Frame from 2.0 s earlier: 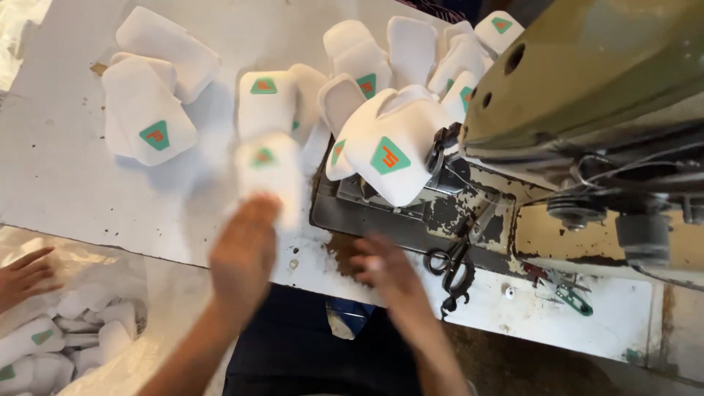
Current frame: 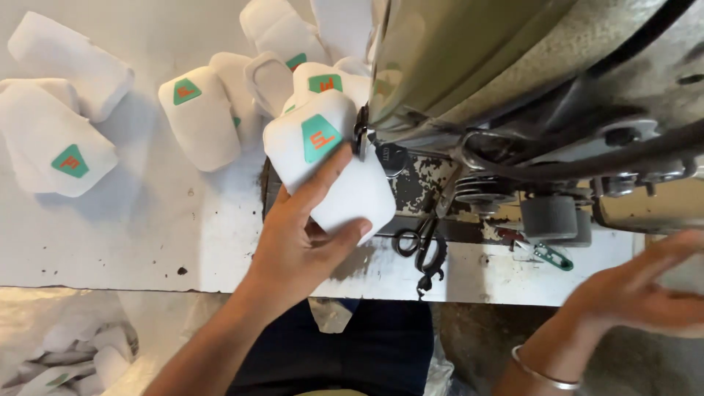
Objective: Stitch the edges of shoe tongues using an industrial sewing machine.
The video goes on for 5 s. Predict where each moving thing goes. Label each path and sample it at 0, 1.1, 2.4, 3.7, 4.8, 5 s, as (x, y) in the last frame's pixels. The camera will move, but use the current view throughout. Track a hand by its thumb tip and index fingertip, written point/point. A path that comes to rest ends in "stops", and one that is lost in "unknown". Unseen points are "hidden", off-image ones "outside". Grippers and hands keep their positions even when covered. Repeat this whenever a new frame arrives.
white shoe tongue with green logo: (330, 167) (296, 130) (314, 141) (288, 109) stops
white shoe tongue with green logo: (57, 137) (57, 137) (57, 137) (287, 344) (325, 244) (325, 189)
left hand: (365, 228)/(344, 153) (345, 194)/(326, 114) (347, 183)/(340, 144) (262, 340)/(260, 286) (359, 300)/(360, 255) (372, 233)/(346, 179)
right hand: (694, 242)/outside (375, 189)/(397, 208) (625, 253)/(654, 263) (306, 327)/(313, 275) (368, 254)/(359, 241) (374, 195)/(380, 190)

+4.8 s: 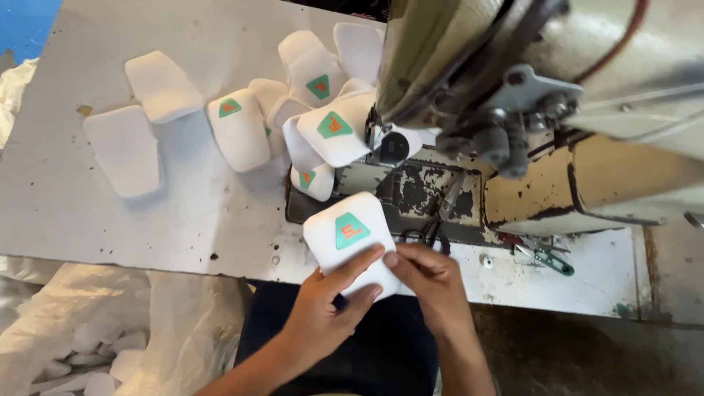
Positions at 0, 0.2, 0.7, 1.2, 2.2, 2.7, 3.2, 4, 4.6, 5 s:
white shoe tongue with green logo: (352, 247) (357, 190) (372, 151) (365, 157) (339, 157) (353, 174) (359, 143) (354, 150) stops
white padded shoe tongue: (239, 130) (239, 130) (239, 130) (239, 130) (239, 130) (239, 130) (239, 130) (238, 197) (325, 258) (342, 278)
left hand: (379, 296)/(383, 254) (393, 235)/(374, 186) (389, 213)/(384, 159) (373, 207)/(380, 156) (329, 190)/(315, 166) (369, 225)/(360, 199) (373, 172)/(368, 146) (247, 232)/(241, 214) (307, 297)/(293, 264) (360, 309)/(364, 274)
right hand: (389, 260)/(381, 249) (396, 209)/(401, 205) (589, 251)/(602, 248) (421, 225)/(424, 227) (402, 189)/(418, 210) (397, 202)/(417, 216) unknown

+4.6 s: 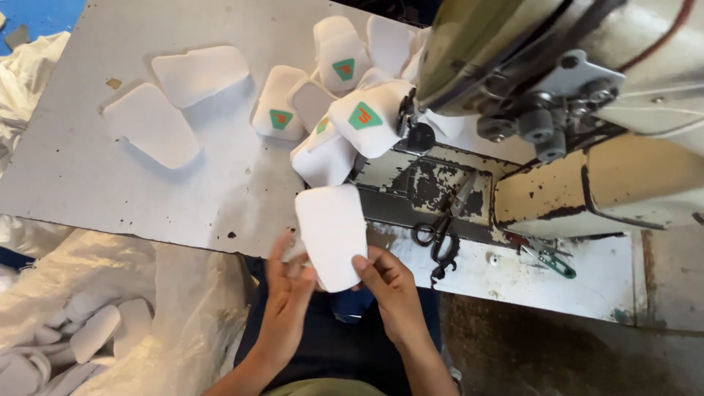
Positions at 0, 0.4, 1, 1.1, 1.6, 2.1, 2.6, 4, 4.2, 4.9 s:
white padded shoe tongue: (332, 236) (350, 256) (394, 163) (397, 164) (383, 160) (389, 133) (364, 130) (380, 135) (379, 124) (360, 106)
left hand: (312, 273)/(299, 241) (366, 287)/(371, 253) (432, 209)/(409, 152) (430, 208)/(411, 151) (400, 210)/(400, 155) (395, 176)/(402, 129) (394, 171)/(381, 130) (400, 175)/(394, 147) (391, 160)/(389, 139) (332, 189)/(326, 165)
right hand: (359, 262)/(350, 253) (385, 272)/(380, 255) (437, 158)/(456, 177) (440, 171)/(458, 182) (679, 254)/outside (413, 180)/(433, 196) (420, 178)/(438, 198) (546, 215)/(590, 212) unknown

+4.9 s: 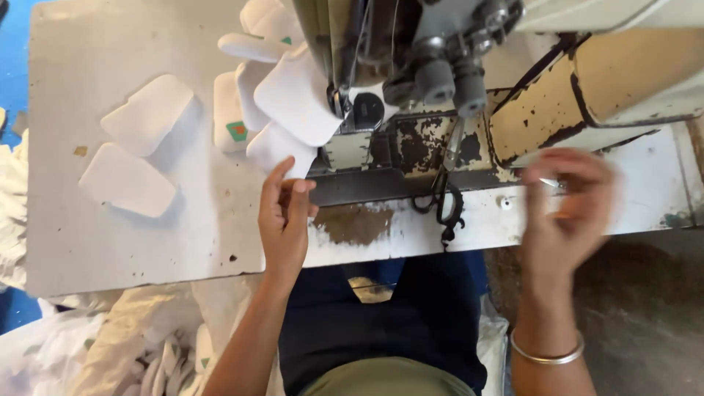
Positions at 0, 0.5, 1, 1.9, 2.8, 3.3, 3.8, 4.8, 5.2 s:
white shoe tongue with green logo: (128, 180) (128, 180) (107, 185) (353, 288) (326, 128) (324, 112) (313, 109) (289, 102) (310, 142)
left hand: (302, 187)/(292, 164) (259, 226)/(260, 215) (155, 180)/(86, 184) (353, 294)/(353, 267) (384, 175)/(348, 127) (376, 174)/(352, 121) (358, 171)/(347, 114) (304, 138)/(292, 117) (348, 200)/(342, 184)
right hand: (531, 172)/(547, 172) (377, 275)/(381, 266) (375, 257)/(382, 253) (386, 265)/(369, 257) (381, 140)/(396, 139) (689, 183)/outside (515, 155)/(520, 147) (376, 143)/(406, 162) (377, 152)/(404, 167)

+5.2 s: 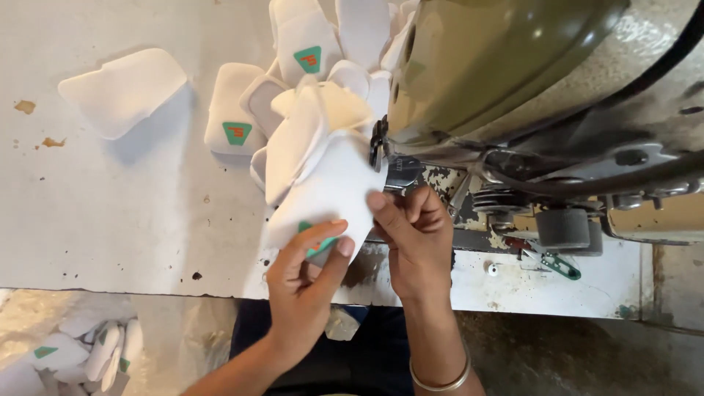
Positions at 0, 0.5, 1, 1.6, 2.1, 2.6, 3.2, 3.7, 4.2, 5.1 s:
white shoe tongue with green logo: (328, 196) (332, 166) (334, 162) (334, 162) (334, 162) (334, 162) (334, 162) hidden hidden hidden
white shoe tongue with green logo: (123, 92) (123, 92) (123, 92) (270, 350) (336, 304) (361, 237) (348, 187) (356, 172) (330, 166) (342, 195)
left hand: (342, 247)/(337, 227) (355, 214)/(350, 183) (238, 146)/(212, 124) (244, 331)/(244, 329) (343, 325)/(349, 296) (404, 272)/(385, 218) (362, 234)/(364, 161) (358, 205)/(378, 142) (366, 208)/(350, 153) (373, 243)/(363, 203)
right hand: (384, 199)/(410, 220) (429, 226)/(451, 229) (659, 292)/(672, 296) (360, 290)/(331, 282) (370, 299)/(366, 281) (403, 230)/(405, 215) (668, 261)/outside (393, 206)/(412, 223) (392, 207)/(415, 222) (412, 223)/(436, 220)

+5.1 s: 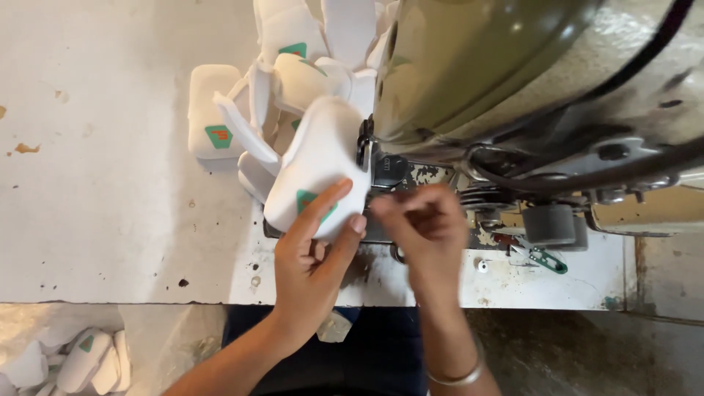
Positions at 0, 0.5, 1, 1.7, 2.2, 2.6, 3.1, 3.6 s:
white shoe tongue with green logo: (319, 171) (309, 151) stops
white shoe tongue with green logo: (213, 111) (213, 111) (193, 206) (312, 287) (333, 198) (336, 160) (328, 150) (342, 121)
left hand: (357, 227)/(347, 187) (271, 159)/(261, 133) (210, 224)/(170, 191) (322, 314)/(335, 288) (384, 245)/(352, 185) (372, 209)/(353, 144) (351, 206)/(349, 144) (348, 168)/(363, 111)
right hand: (396, 206)/(420, 202) (626, 249)/(672, 268) (353, 269)/(380, 243) (350, 285)/(343, 278) (376, 191)/(388, 185) (527, 192)/(613, 188) (605, 212)/(621, 209) (378, 181)/(398, 196)

